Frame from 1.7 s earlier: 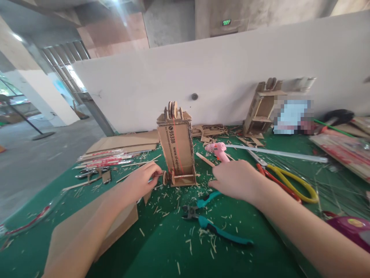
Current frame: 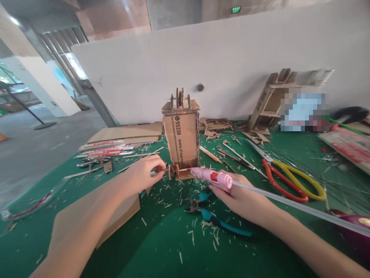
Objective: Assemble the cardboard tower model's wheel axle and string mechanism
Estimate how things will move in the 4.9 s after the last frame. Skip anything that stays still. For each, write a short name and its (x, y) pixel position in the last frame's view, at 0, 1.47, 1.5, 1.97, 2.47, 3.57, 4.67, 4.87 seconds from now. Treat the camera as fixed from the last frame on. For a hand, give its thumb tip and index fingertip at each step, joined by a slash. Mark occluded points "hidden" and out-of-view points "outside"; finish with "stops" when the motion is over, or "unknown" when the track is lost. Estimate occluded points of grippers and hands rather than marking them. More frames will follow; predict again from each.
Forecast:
pink hot glue gun: (215, 178) (214, 180) (214, 180) (214, 180) (214, 181) hidden (223, 144) (223, 144)
right hand: (213, 184)/(211, 188) (213, 186)/(219, 191) stops

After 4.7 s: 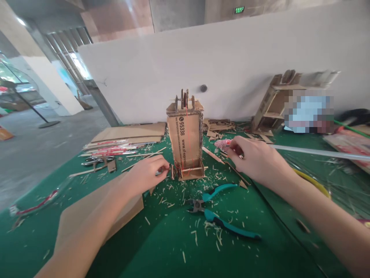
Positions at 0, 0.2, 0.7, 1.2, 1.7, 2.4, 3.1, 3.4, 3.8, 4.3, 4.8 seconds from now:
pink hot glue gun: (227, 145) (226, 145) (219, 139) (214, 136) (212, 137) (216, 138) stops
right hand: (229, 147)/(232, 152) (231, 146)/(231, 142) (226, 142)/(227, 139) (214, 137)/(217, 133) (221, 138)/(216, 138) (235, 157)/(235, 159) (251, 166)/(248, 167) (243, 162)/(246, 168) (201, 169)/(198, 170) (189, 178)/(189, 172) (188, 177)/(186, 174)

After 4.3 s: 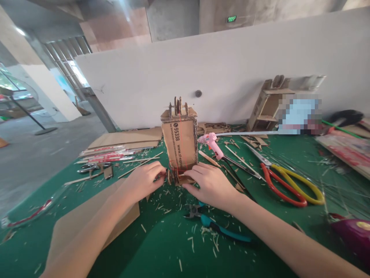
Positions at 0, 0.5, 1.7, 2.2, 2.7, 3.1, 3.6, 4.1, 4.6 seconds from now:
left hand: (162, 176)/(165, 177) (163, 176)/(165, 177) (163, 179)/(162, 183) (164, 182)/(165, 186) (167, 184)/(170, 187) (167, 184)/(169, 189) (167, 181)/(166, 186) (166, 178)/(164, 184) (164, 178)/(165, 179)
right hand: (185, 183)/(186, 177) (185, 182)/(183, 179) (191, 184)/(187, 187) stops

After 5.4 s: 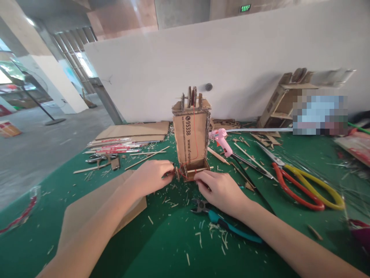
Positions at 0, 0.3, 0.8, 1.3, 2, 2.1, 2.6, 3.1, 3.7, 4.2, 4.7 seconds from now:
wooden axle with cardboard wheel: (177, 173) (177, 174) (178, 174) (178, 174) (178, 175) (178, 175) (189, 172) (195, 172) (198, 171) (182, 175) (182, 175)
left hand: (171, 174)/(170, 178) (170, 176)/(170, 181) (173, 176)/(170, 179) (173, 177)/(171, 181) (174, 180)/(174, 184) (174, 180)/(173, 183) (186, 178)/(191, 171) (189, 177)/(194, 176) (190, 179)/(197, 172) (191, 184)/(190, 169) (189, 180)/(190, 170)

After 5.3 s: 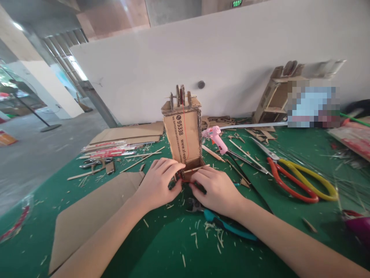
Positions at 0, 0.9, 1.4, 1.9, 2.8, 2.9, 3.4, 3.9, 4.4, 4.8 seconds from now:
wooden axle with cardboard wheel: (177, 175) (191, 170) (188, 171) (188, 171) (174, 176) stops
left hand: (179, 178)/(187, 168) (186, 189)/(192, 191) (186, 199)/(177, 205) (167, 181)/(167, 174) (169, 181)/(164, 187) (169, 181)/(164, 187) (169, 177)/(164, 184) (167, 174)/(164, 183) (165, 173)/(162, 181) (164, 175)/(166, 176)
right hand: (194, 183)/(195, 186) (201, 189)/(200, 193) (203, 170)/(199, 170) (199, 174)/(194, 172) (197, 178)/(194, 181) stops

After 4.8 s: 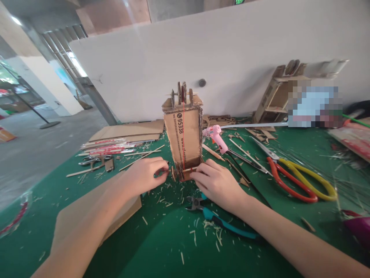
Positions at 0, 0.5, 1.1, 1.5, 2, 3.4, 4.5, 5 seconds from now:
left hand: (164, 173)/(166, 174) (165, 174)/(165, 175) (167, 178)/(164, 182) (167, 179)/(165, 184) (170, 181)/(167, 183) (169, 173)/(167, 178) (168, 173)/(164, 178) (168, 175)/(164, 180)

